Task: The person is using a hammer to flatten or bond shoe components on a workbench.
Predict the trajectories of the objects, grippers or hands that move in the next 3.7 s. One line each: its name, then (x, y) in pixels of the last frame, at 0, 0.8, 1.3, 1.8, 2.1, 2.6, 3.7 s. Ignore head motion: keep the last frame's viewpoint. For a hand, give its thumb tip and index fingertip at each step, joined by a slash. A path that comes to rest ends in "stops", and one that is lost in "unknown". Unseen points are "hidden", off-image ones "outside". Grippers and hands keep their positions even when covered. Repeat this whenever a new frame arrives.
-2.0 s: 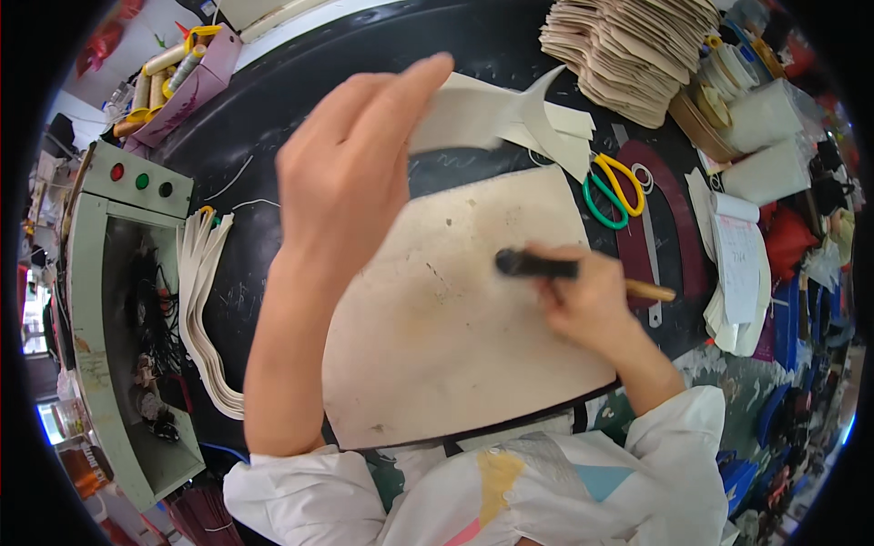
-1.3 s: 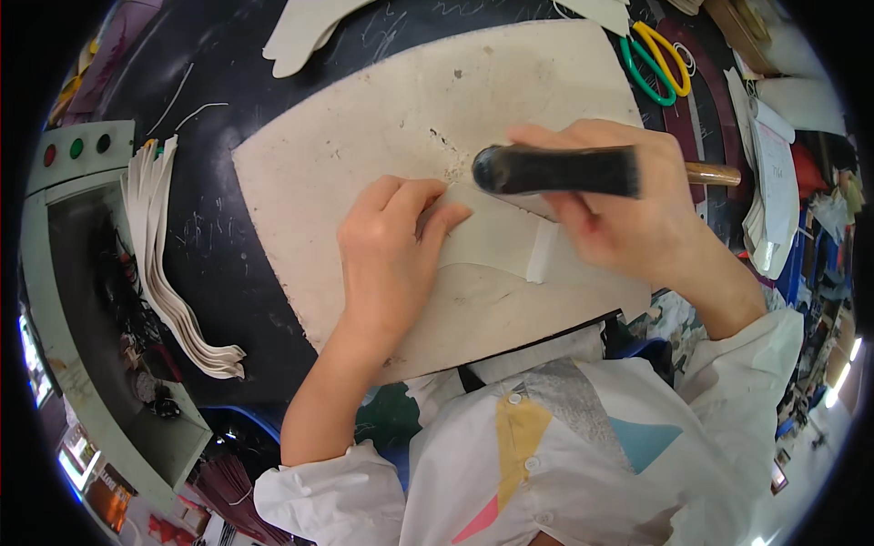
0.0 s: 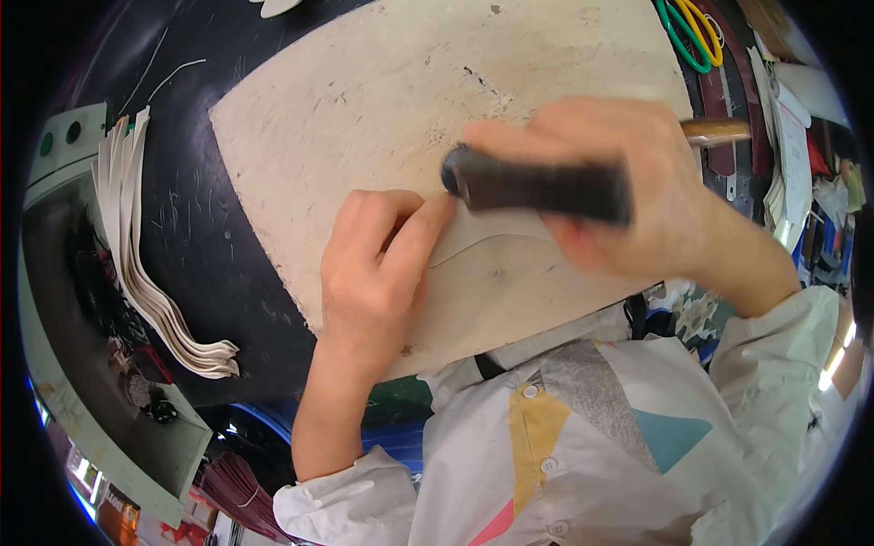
black-headed hammer with wooden handle: (567, 187) (511, 197) (484, 234) (490, 237) (487, 261) (492, 256) (593, 14)
curved cream leather shoe piece: (526, 225) (459, 244) hidden hidden hidden hidden (517, 213)
left hand: (412, 244)/(440, 198) (417, 246)/(400, 228) (418, 259)/(402, 247) (422, 258)/(405, 252) (424, 264)/(404, 257) (427, 269)/(411, 257) (365, 89)/(359, 82)
right hand: (531, 176)/(481, 108) (527, 220)/(423, 172) (494, 219)/(397, 198) (490, 238)/(404, 201) (469, 249)/(398, 208) (474, 245)/(408, 209) (558, 61)/(501, 19)

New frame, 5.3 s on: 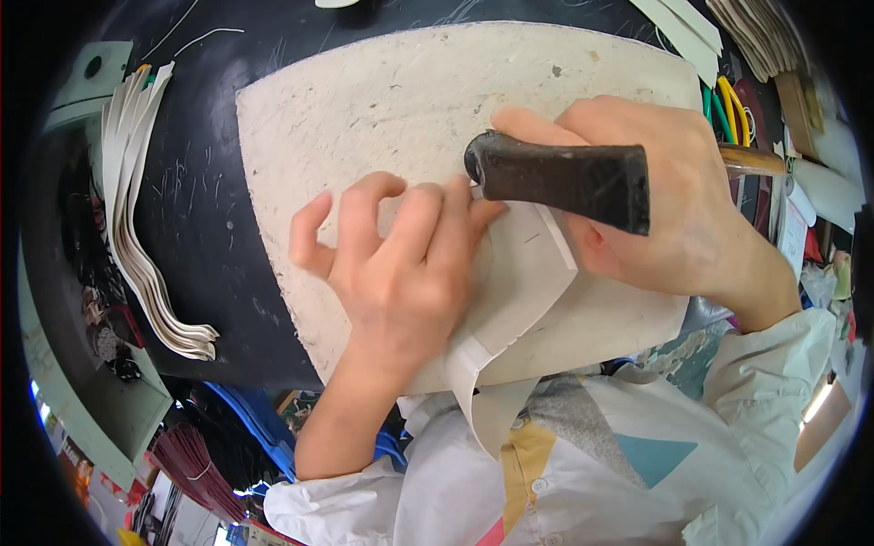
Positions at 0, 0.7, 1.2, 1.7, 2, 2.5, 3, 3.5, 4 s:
black-headed hammer with wooden handle: (580, 177) (583, 218) (569, 221) (614, 235) (567, 223) (586, 252) (574, 285) (700, 163) (718, 146)
curved cream leather shoe piece: (481, 344) (504, 352) (487, 355) (515, 356) (518, 355) (519, 350) (530, 380) outside (596, 219)
left hand: (468, 205)/(453, 194) (496, 217)/(479, 206) (487, 215)/(469, 205) (495, 226)/(483, 215) (507, 241)/(490, 238) (504, 252)/(489, 247) (498, 279)/(499, 271) (129, 523)/(100, 484) (575, 180)/(609, 159)
right hand: (570, 180)/(495, 129) (558, 194)/(497, 130) (555, 204)/(508, 143) (563, 212)/(515, 133) (559, 209)/(508, 149) (564, 244)/(522, 184) (567, 241)/(526, 199) (654, 171)/(661, 161) (691, 164)/(700, 150)

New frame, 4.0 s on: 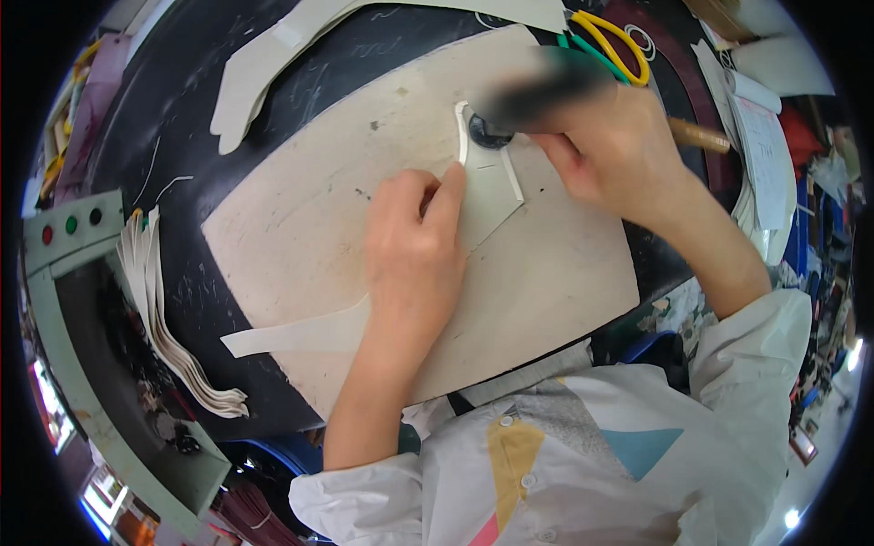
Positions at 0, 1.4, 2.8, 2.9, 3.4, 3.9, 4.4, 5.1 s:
black-headed hammer with wooden handle: (553, 93) (460, 238) (480, 169) (478, 142) (466, 199) (470, 198) (487, 155) (434, 211)
curved cream leather shoe piece: (471, 225) (424, 296) (452, 248) (450, 234) (445, 248) (451, 232) (455, 197) (434, 148)
left hand: (440, 200)/(457, 169) (400, 267)/(400, 252) (422, 245)/(416, 222) (420, 258)/(415, 234) (411, 299)/(411, 279) (403, 303)/(411, 271) (398, 283)/(416, 246) (381, 321)/(389, 291)
right hand: (538, 128)/(528, 110) (489, 236)/(407, 201) (473, 158)/(413, 140) (477, 165)/(412, 148) (470, 226)/(407, 203) (480, 205)/(407, 190) (491, 187)/(428, 166) (449, 254)/(380, 235)

